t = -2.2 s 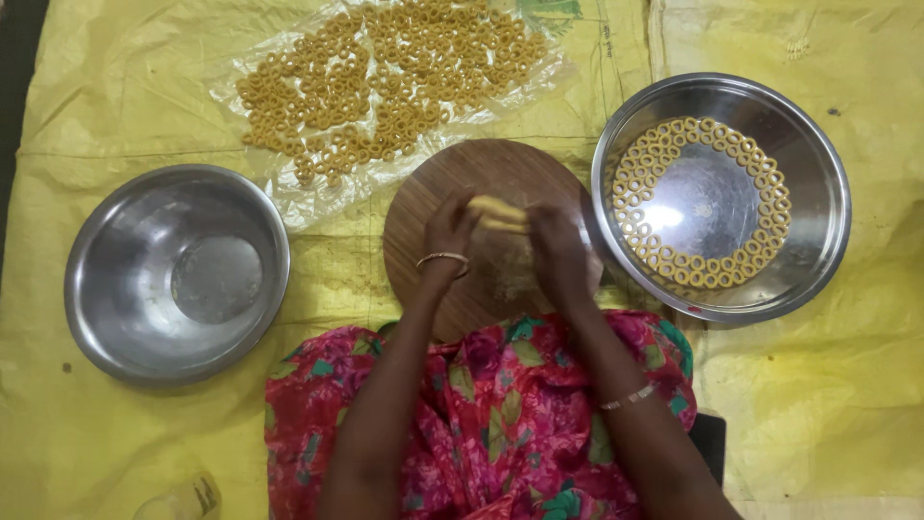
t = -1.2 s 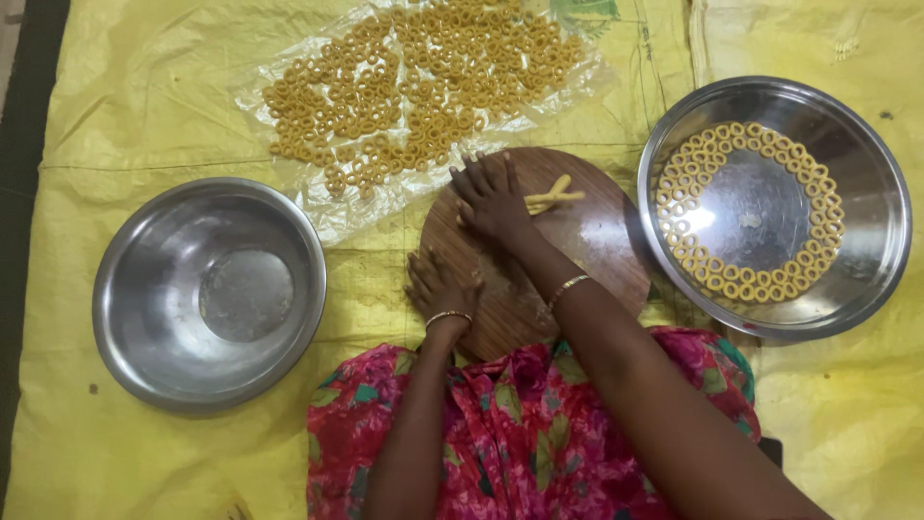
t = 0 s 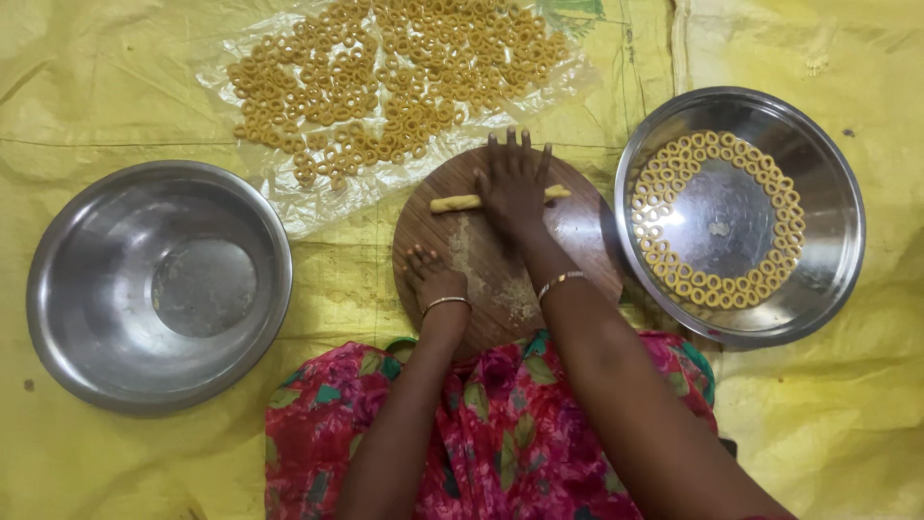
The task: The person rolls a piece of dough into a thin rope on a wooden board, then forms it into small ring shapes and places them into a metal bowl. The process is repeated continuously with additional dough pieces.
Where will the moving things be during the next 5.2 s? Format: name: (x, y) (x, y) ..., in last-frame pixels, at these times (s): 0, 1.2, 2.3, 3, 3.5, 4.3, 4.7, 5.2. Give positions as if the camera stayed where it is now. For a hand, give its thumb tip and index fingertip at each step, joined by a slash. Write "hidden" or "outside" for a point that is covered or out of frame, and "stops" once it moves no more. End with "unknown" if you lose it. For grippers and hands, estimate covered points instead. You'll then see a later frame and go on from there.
yellow dough rope: (500, 199) (507, 226) (512, 220) (514, 258) (509, 217) (508, 227) (508, 240) (513, 253)
left hand: (450, 276)/(429, 250) (451, 271)/(428, 249) (446, 276)/(427, 249) (430, 272)/(423, 244) (430, 277)/(421, 249) (435, 268)/(423, 244) (435, 282)/(426, 247) (423, 283)/(410, 249)
right hand: (477, 173)/(495, 135) (521, 217)/(540, 175) (546, 215)/(562, 175) (563, 269)/(568, 234) (547, 210)/(558, 173) (513, 226)/(515, 189) (510, 253)/(519, 212) (481, 284)/(487, 242)

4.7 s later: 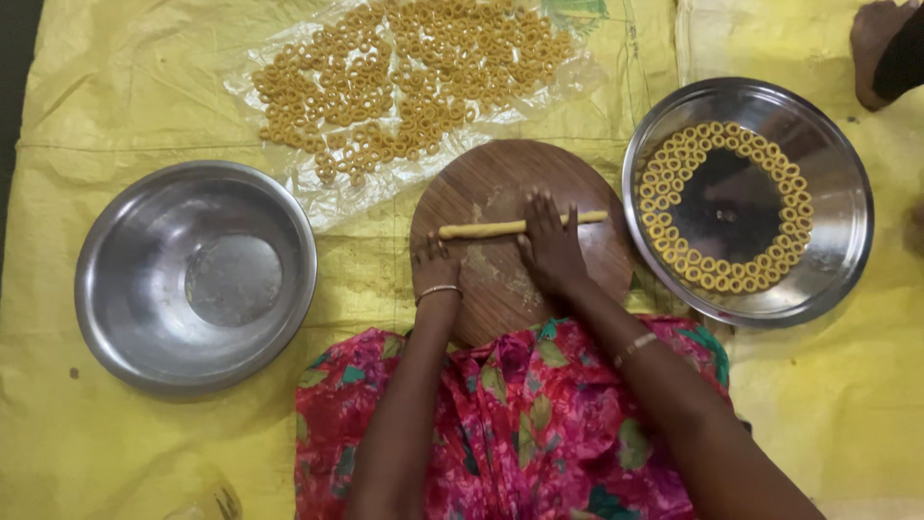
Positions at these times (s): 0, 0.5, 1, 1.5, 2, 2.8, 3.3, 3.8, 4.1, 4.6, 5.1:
yellow dough rope: (520, 227) (525, 238) (519, 220) (517, 226) (514, 218) (496, 238) (499, 236) (492, 206) (487, 192) (512, 253) (494, 204)
left hand: (450, 271)/(441, 238) (439, 272)/(426, 239) (443, 279)/(421, 238) (429, 260)/(411, 248) (449, 283)/(416, 257) (450, 290)/(414, 253) (455, 296)/(411, 253) (440, 272)/(415, 250) (449, 288)/(416, 253) (451, 293)/(419, 261) (434, 271)/(422, 260)
right hand: (522, 239)/(530, 200) (495, 268)/(500, 228) (479, 232)/(489, 190) (462, 241)/(467, 206) (460, 235)/(461, 196) (452, 217)/(457, 194) (530, 247)/(533, 233) (494, 180)/(508, 142) (490, 159)/(500, 124) (528, 288)/(524, 251) (470, 188)/(468, 155)

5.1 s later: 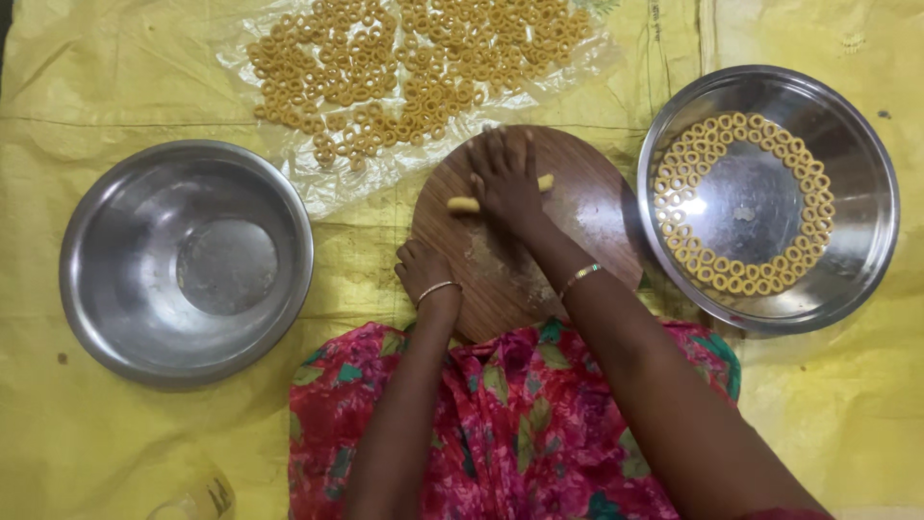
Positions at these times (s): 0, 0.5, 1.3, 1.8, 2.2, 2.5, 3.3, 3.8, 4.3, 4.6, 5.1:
yellow dough rope: (500, 195) (509, 239) (489, 199) (512, 256) (491, 227) (488, 192) (518, 251) (527, 232) (521, 222) (517, 192) (527, 248)
left hand: (434, 263)/(421, 251) (445, 280)/(420, 253) (444, 270)/(423, 256) (429, 258)/(417, 248) (452, 286)/(420, 255) (454, 286)/(418, 250) (450, 290)/(425, 222) (463, 257)/(464, 233) (441, 296)/(420, 247) (426, 274)/(419, 253) (425, 282)/(419, 256)
right hand: (474, 177)/(473, 141) (491, 262)/(475, 227) (428, 191)/(417, 156) (487, 291)/(470, 269) (500, 216)/(491, 179) (488, 153)/(491, 115) (573, 249)/(572, 227) (589, 244)/(582, 222) (545, 241)/(566, 207) (537, 186)/(557, 148) (554, 274)/(560, 240)

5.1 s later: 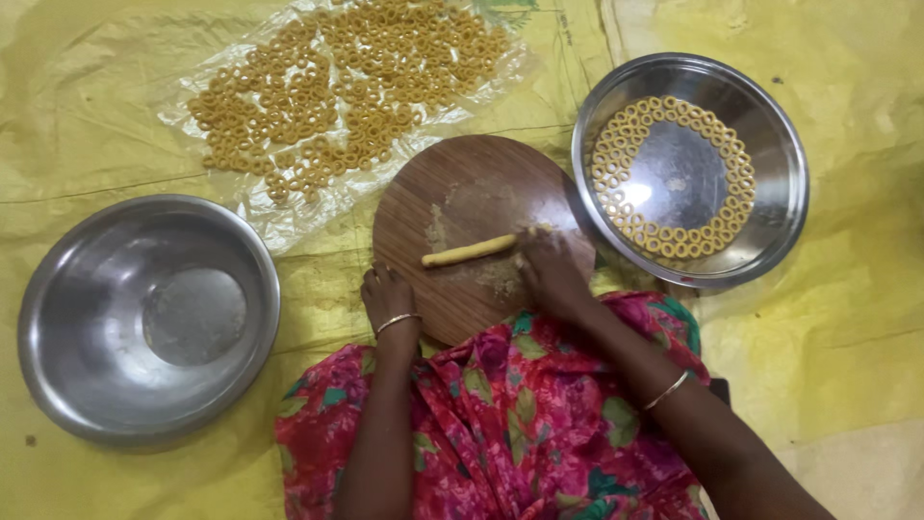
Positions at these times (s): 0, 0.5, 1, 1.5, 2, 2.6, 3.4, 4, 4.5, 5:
yellow dough rope: (488, 247) (469, 194) (483, 244) (464, 199) (472, 247) (458, 223) (457, 201) (476, 255) (453, 206) (476, 254)
left hand: (398, 298)/(388, 274) (404, 294)/(392, 273) (403, 294)/(389, 270) (394, 279)/(389, 276) (397, 284)/(389, 278) (394, 277)/(388, 274) (396, 281)/(390, 276) (396, 285)/(388, 276) (396, 281)/(391, 274) (392, 277)/(385, 271)
right hand: (518, 267)/(517, 235) (440, 181)/(439, 145) (468, 277)/(463, 241) (397, 203)/(392, 162) (420, 297)/(405, 268) (392, 254)/(382, 219) (398, 205)/(392, 167) (469, 276)/(456, 255) (424, 188)/(423, 148) (504, 258)/(495, 245)

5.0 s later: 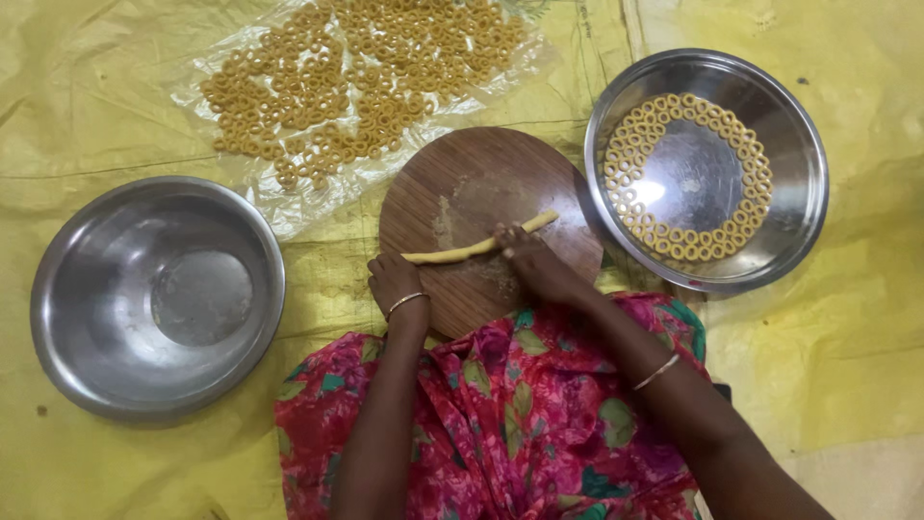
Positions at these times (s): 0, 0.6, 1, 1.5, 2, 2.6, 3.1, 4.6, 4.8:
yellow dough rope: (482, 247) (464, 200) (483, 242) (484, 241) (474, 241) (457, 188) (476, 240) (464, 213) (459, 193)
right hand: (510, 252)/(502, 239) (499, 174)/(505, 142) (557, 233)/(548, 211) (557, 213)/(550, 202) (513, 256)/(509, 219) (472, 156)/(488, 115) (533, 261)/(529, 225) (461, 219)/(453, 183) (444, 177)/(441, 139)

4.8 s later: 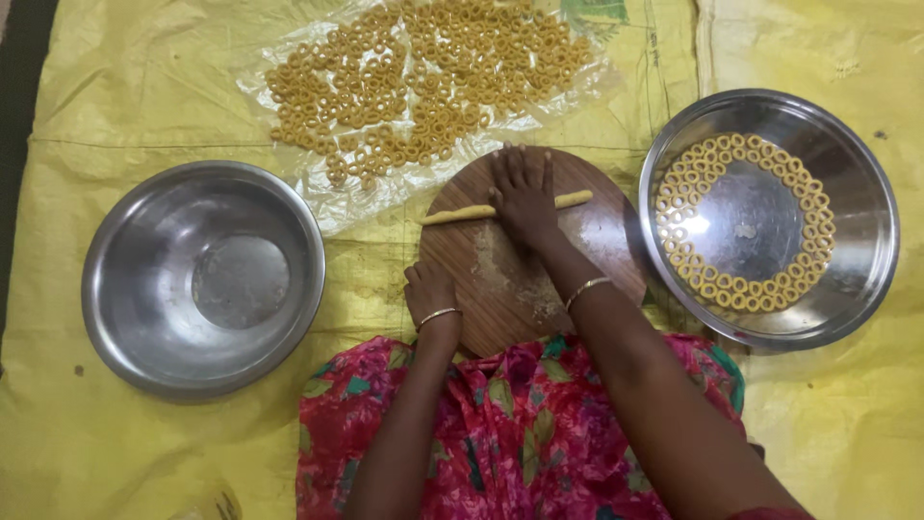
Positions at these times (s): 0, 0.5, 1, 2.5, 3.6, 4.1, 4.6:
yellow dough rope: (507, 209) (513, 259) (541, 250) (544, 265) (542, 269) (532, 234) (523, 266)
right hand: (494, 191)/(496, 153) (503, 277)/(503, 244) (494, 226)/(491, 218) (552, 264)/(556, 224) (507, 309)/(497, 275) (467, 249)/(457, 211) (479, 287)/(484, 244)

